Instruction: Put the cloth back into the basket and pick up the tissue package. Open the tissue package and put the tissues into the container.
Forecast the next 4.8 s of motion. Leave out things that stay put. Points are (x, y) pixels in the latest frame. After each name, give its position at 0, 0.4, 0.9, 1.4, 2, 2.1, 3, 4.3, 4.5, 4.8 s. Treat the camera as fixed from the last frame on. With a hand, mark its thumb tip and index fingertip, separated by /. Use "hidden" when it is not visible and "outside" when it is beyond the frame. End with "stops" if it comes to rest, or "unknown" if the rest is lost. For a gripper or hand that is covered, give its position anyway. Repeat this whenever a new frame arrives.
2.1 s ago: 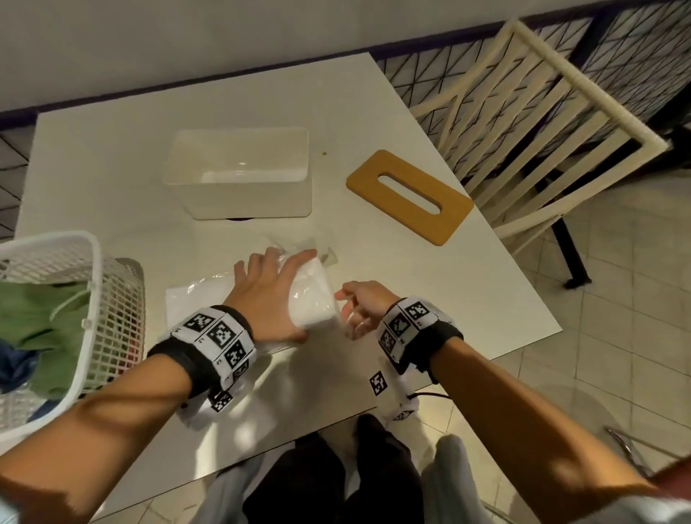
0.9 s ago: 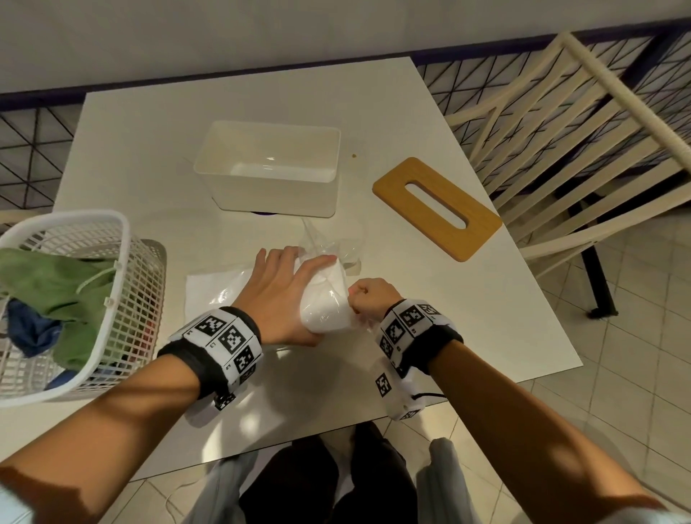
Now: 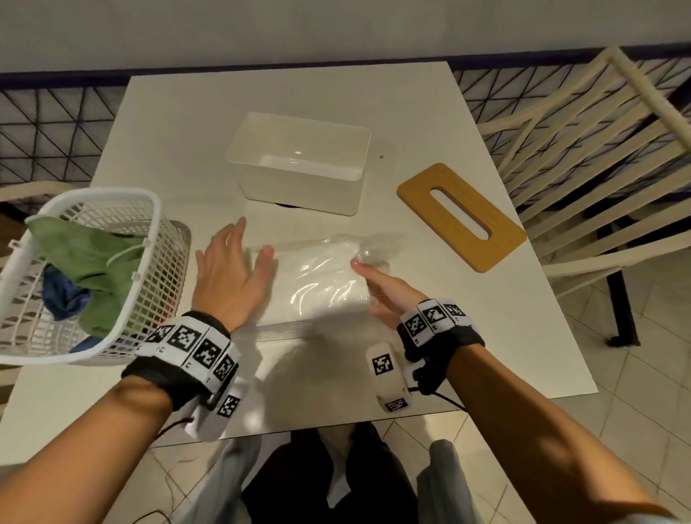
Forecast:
stack of white tissues: (308, 287) (301, 302) (312, 306) (347, 306) (452, 245) (463, 205) outside (296, 133) (299, 143) (295, 146)
clear plastic wrapper: (313, 281) (309, 288) (316, 290) (323, 291) (315, 300) (315, 302) (317, 315) stops
left hand: (274, 243)/(243, 214) (230, 262)/(224, 260) (231, 265)/(231, 272) (225, 274)/(226, 282) (232, 282)/(225, 278) (241, 274)/(227, 277) outside/(226, 30) (282, 166)/(226, 166) (282, 181)/(231, 162) (267, 180)/(241, 165)
right hand: (343, 265)/(343, 272) (346, 269)/(344, 274) (358, 264)/(382, 269) (396, 283)/(396, 287) (471, 167)/(516, 129) (466, 117)/(524, 71) outside/(363, 34) (343, 154)/(372, 164) (325, 170)/(366, 158) (341, 181)/(375, 147)

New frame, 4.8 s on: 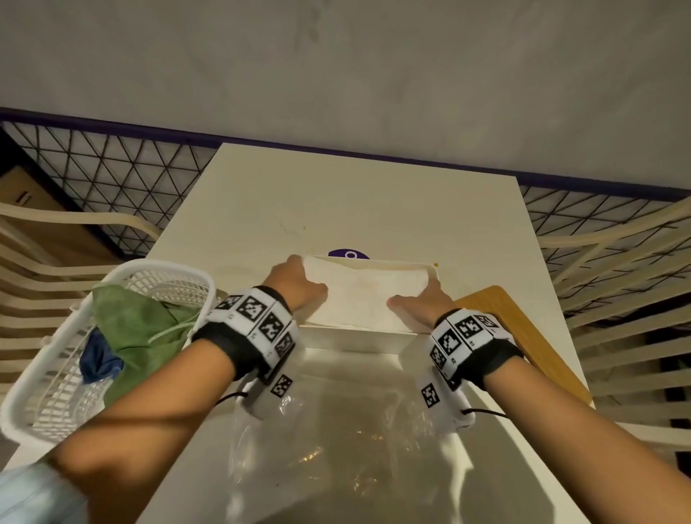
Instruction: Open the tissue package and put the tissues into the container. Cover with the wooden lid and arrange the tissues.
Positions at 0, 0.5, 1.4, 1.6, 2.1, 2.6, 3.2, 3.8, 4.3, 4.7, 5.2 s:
stack of white tissues: (363, 295) (347, 303) (364, 299) (364, 299) (364, 299) (364, 299) (364, 299) (364, 299) (364, 299) (364, 299) (416, 299)
slotted wooden lid: (524, 341) (524, 341) (500, 316) (460, 276) (374, 286) (369, 289) (368, 297) (368, 293) (353, 295) (349, 297) (355, 297)
white rectangular container: (363, 324) (363, 324) (368, 318) (368, 317) (356, 338) (361, 340) (366, 343) stops
left hand: (321, 286)/(299, 261) (325, 341)/(315, 280) (319, 333)/(304, 276) (316, 335)/(305, 277) (311, 336)/(303, 278) (326, 305)/(307, 258) (361, 319)/(320, 258) (358, 288)/(346, 288) (369, 301)/(345, 299) (366, 311)/(357, 316) (371, 297)/(355, 311)
right hand: (395, 300)/(435, 267) (353, 316)/(351, 291) (473, 351)/(489, 348) (444, 310)/(449, 280) (361, 332)/(352, 294) (396, 276)/(401, 254) (422, 275)/(421, 254) (415, 283)/(444, 260) (414, 287)/(434, 263) (414, 290)/(434, 266) (416, 293)/(436, 267)

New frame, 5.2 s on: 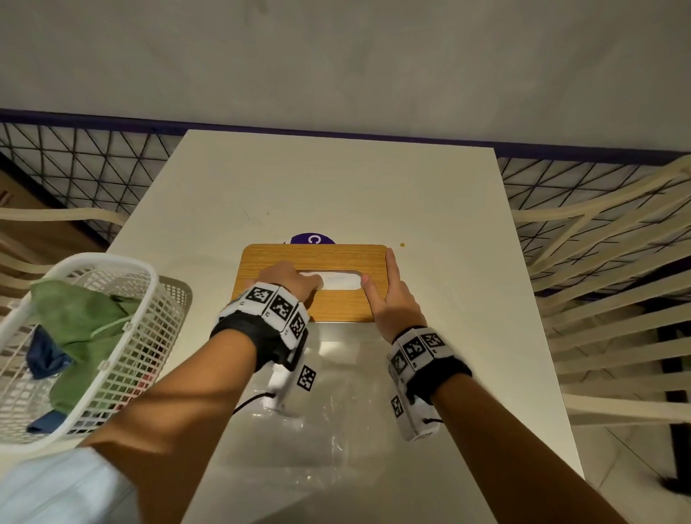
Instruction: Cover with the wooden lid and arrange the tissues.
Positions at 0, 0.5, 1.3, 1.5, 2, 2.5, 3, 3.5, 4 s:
stack of white tissues: (337, 281) (339, 283) (317, 269) (312, 265) (294, 267) (323, 263) (330, 264) (317, 258) (304, 218)
slotted wooden lid: (315, 282) (320, 283) (315, 287) (309, 283) (306, 284) (307, 282) (307, 282) (307, 282) (291, 241)
white rectangular container: (335, 327) (335, 327) (335, 327) (335, 327) (335, 327) (335, 327) (335, 327) (335, 327) (301, 279)
left hand: (322, 281)/(306, 296) (323, 273)/(308, 281) (312, 264)/(296, 251) (322, 285)/(300, 263) (301, 241)/(296, 246) (295, 244)/(284, 240) (286, 268)/(292, 261) (256, 270)/(238, 250) (244, 269)/(239, 245)
right hand: (365, 275)/(390, 247) (359, 274)/(372, 259) (339, 256)/(334, 256) (337, 250)/(331, 251) (315, 269)/(320, 250) (341, 248)/(348, 251) (349, 244)/(355, 253) (383, 257)/(393, 252) (346, 258)/(359, 258)

